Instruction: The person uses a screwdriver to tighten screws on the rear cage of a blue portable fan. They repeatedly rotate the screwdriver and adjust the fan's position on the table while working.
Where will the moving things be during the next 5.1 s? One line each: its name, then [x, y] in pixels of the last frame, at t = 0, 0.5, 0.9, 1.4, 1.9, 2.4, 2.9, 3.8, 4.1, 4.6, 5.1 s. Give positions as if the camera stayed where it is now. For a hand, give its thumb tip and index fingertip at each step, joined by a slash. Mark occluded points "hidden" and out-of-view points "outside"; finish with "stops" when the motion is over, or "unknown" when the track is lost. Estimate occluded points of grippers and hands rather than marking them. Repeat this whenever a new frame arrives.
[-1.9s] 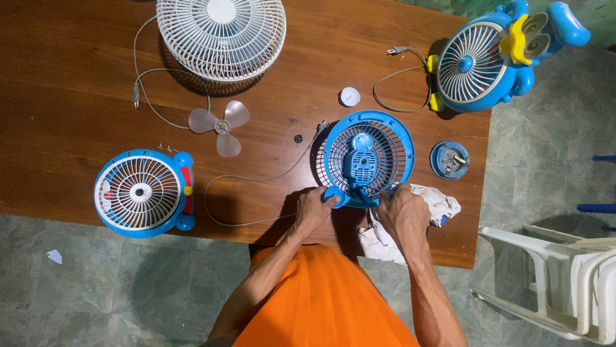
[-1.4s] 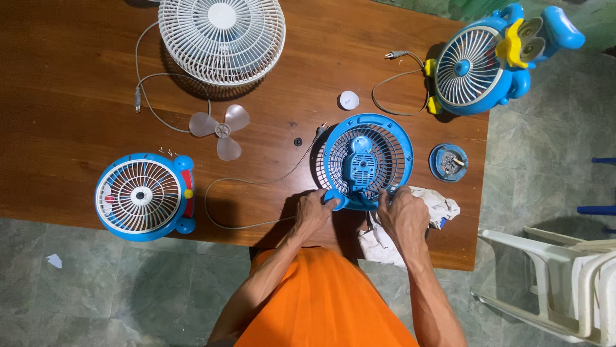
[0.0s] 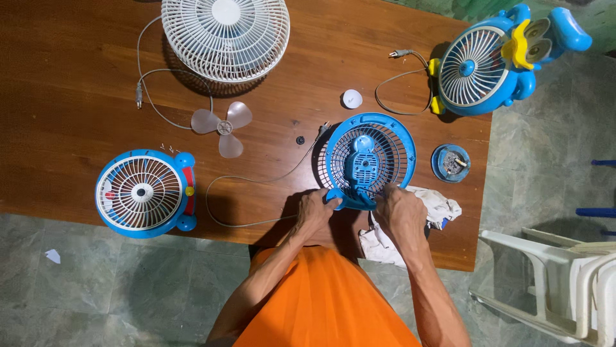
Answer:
red-handled screwdriver: hidden hidden hidden hidden hidden hidden hidden [436, 174] [427, 173] [414, 176] [414, 182]
left hand: [340, 200]/[331, 194] [338, 202]/[331, 203] [338, 202]/[329, 200] [339, 202]/[328, 195] [340, 203]/[330, 197] [339, 202]/[332, 200] [341, 201]/[331, 198] [342, 196]/[336, 179] [342, 194]/[336, 179] [343, 197]/[336, 181] [325, 179]/[315, 171]
right hand: [376, 197]/[384, 196] [374, 198]/[392, 196] [377, 198]/[393, 200] [378, 199]/[391, 195] [379, 199]/[391, 195] [380, 199]/[391, 196] [401, 200]/[412, 202] [436, 172]/[440, 171] [426, 173]/[432, 173] [409, 180]/[416, 176] [407, 183]/[412, 175]

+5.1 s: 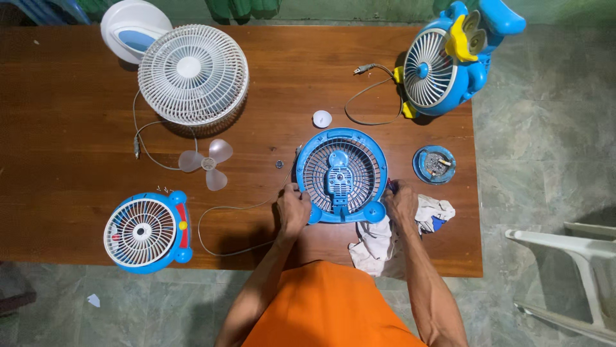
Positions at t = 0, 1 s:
blue fan rear cage: [341, 175] [322, 179]
red-handled screwdriver: [391, 183] [370, 177]
left hand: [306, 192]/[297, 186] [292, 199]/[283, 186]
right hand: [385, 185]/[391, 177] [333, 180]/[335, 169]

